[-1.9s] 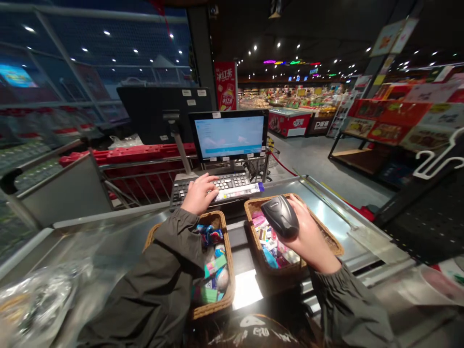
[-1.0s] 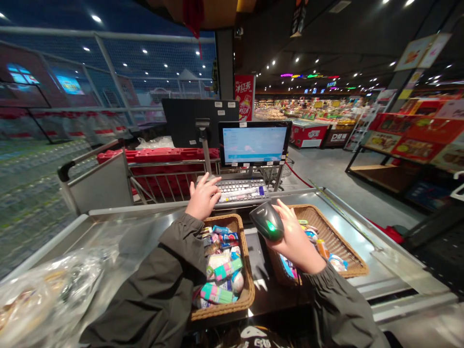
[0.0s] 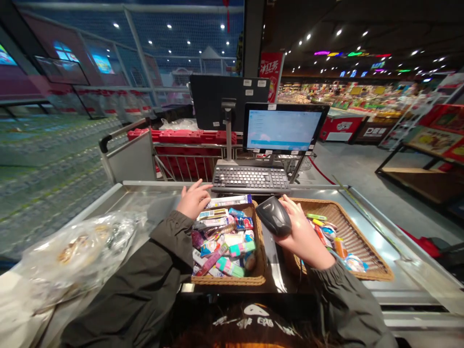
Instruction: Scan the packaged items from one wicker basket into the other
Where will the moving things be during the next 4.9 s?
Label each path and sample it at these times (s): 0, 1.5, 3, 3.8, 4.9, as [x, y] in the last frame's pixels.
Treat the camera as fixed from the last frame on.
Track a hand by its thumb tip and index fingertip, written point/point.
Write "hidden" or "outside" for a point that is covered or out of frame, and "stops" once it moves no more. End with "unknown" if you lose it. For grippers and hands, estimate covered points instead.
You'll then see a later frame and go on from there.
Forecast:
black handheld barcode scanner: [273, 217] [314, 225] [384, 226] [343, 216] [296, 205]
long white and purple packet: [229, 201] [198, 223] stops
flat pink snack pouch: hidden hidden [341, 227] [305, 180] [262, 169]
left hand: [209, 198]/[208, 205] [266, 223]/[266, 222] [330, 219]/[328, 222] [286, 176]/[284, 181] [241, 169]/[241, 174]
right hand: [276, 232]/[268, 213] [311, 239]/[311, 216] [373, 233]/[383, 215] [338, 227]/[340, 206] [297, 220]/[291, 197]

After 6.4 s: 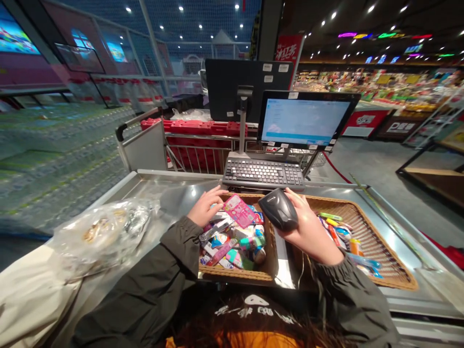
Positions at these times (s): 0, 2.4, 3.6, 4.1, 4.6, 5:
black handheld barcode scanner: [279, 210] [407, 226] [359, 215] [320, 213] [311, 213] [307, 212]
flat pink snack pouch: [239, 211] hidden hidden [239, 254] stops
flat pink snack pouch: hidden hidden [302, 176] [278, 169] [270, 168] [265, 170]
left hand: [223, 204]/[221, 211] [338, 244]/[340, 247] [289, 173]/[287, 179] [263, 168]/[261, 175] [253, 169]/[252, 175] [247, 171]/[246, 177]
right hand: [279, 225]/[273, 207] [396, 236]/[405, 217] [351, 228]/[355, 202] [322, 230]/[315, 204] [312, 230]/[307, 203] [308, 228]/[302, 204]

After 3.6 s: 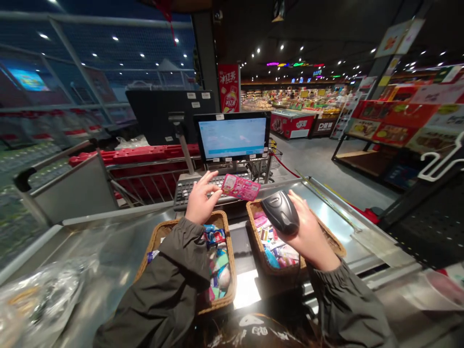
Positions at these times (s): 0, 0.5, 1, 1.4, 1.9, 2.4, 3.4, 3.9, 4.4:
black handheld barcode scanner: [281, 214] [252, 221] [244, 223] [241, 223] [228, 227] [225, 230] [309, 215] [336, 215] [338, 212]
flat pink snack pouch: [241, 188] [215, 187] [206, 189] [201, 192] [197, 213] [214, 247] stops
left hand: [220, 191]/[221, 196] [192, 193]/[194, 199] [182, 196]/[184, 201] [176, 199]/[179, 205] [175, 217]/[178, 221] [194, 235]/[194, 240] [270, 233]/[271, 225] [315, 242]/[322, 242] unknown
right hand: [278, 227]/[276, 203] [256, 237]/[246, 214] [248, 240]/[239, 216] [244, 239]/[236, 217] [231, 243]/[223, 223] [225, 245]/[220, 226] [300, 226]/[306, 204] [327, 226]/[334, 206] [330, 223]/[335, 204]

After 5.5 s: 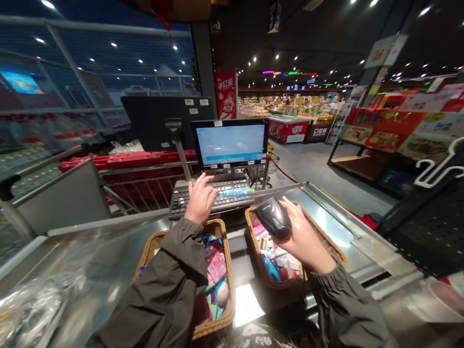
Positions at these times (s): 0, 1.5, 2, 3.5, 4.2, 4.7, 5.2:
black handheld barcode scanner: [273, 218] [254, 226] [234, 234] [285, 235] [314, 221] [314, 218] [312, 223]
slim blue candy stick: [236, 192] [217, 198] [194, 216] [187, 247] stops
left hand: [216, 190]/[216, 197] [192, 199]/[194, 206] [169, 217]/[171, 225] [253, 243]/[253, 235] [279, 245]/[283, 245] [283, 243]/[281, 237] [270, 214]/[272, 217]
right hand: [275, 233]/[270, 213] [257, 243]/[248, 220] [238, 250]/[229, 229] [282, 251]/[281, 226] [311, 233]/[312, 212] [309, 231]/[311, 209] [308, 236]/[310, 212]

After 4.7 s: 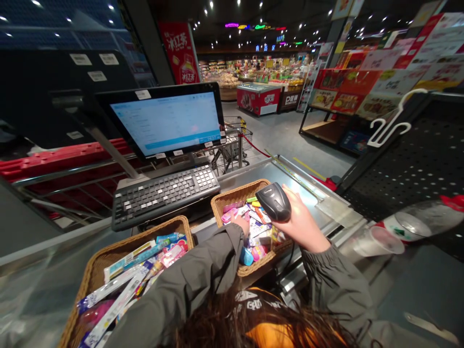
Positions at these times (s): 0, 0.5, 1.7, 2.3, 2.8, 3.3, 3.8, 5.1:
black handheld barcode scanner: [274, 202] [271, 210] [156, 268] [149, 274] [145, 274] [136, 279] [138, 282] [270, 201]
long white and purple packet: hidden [243, 208] [143, 229] [131, 242] [118, 270] [120, 306] stops
left hand: [253, 225]/[251, 219] [232, 203]/[234, 206] [95, 240]/[111, 236] [80, 255]/[96, 252] [83, 276]/[95, 276] [86, 312]/[96, 314] [91, 320]/[98, 316] [229, 211]/[232, 211]
right hand: [269, 217]/[271, 192] [266, 225]/[268, 197] [169, 285]/[147, 260] [157, 294]/[141, 266] [150, 298]/[137, 270] [141, 303]/[129, 272] [143, 306]/[129, 275] [265, 216]/[267, 189]

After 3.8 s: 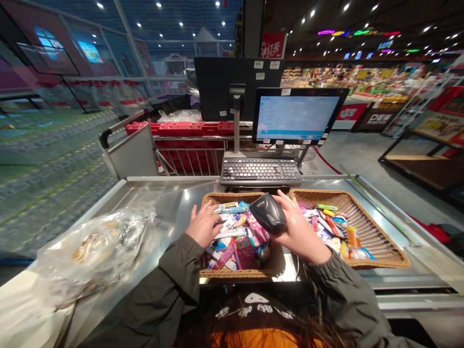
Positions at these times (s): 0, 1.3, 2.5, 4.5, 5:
black handheld barcode scanner: [268, 214] [385, 203] [379, 194] [379, 199] [373, 199]
left hand: [220, 225]/[222, 226] [307, 203]/[307, 205] [303, 209]/[301, 208] unknown
right hand: [270, 229]/[263, 207] [376, 214]/[383, 192] [372, 203]/[375, 186] [376, 211]/[375, 192] [369, 211]/[369, 189]

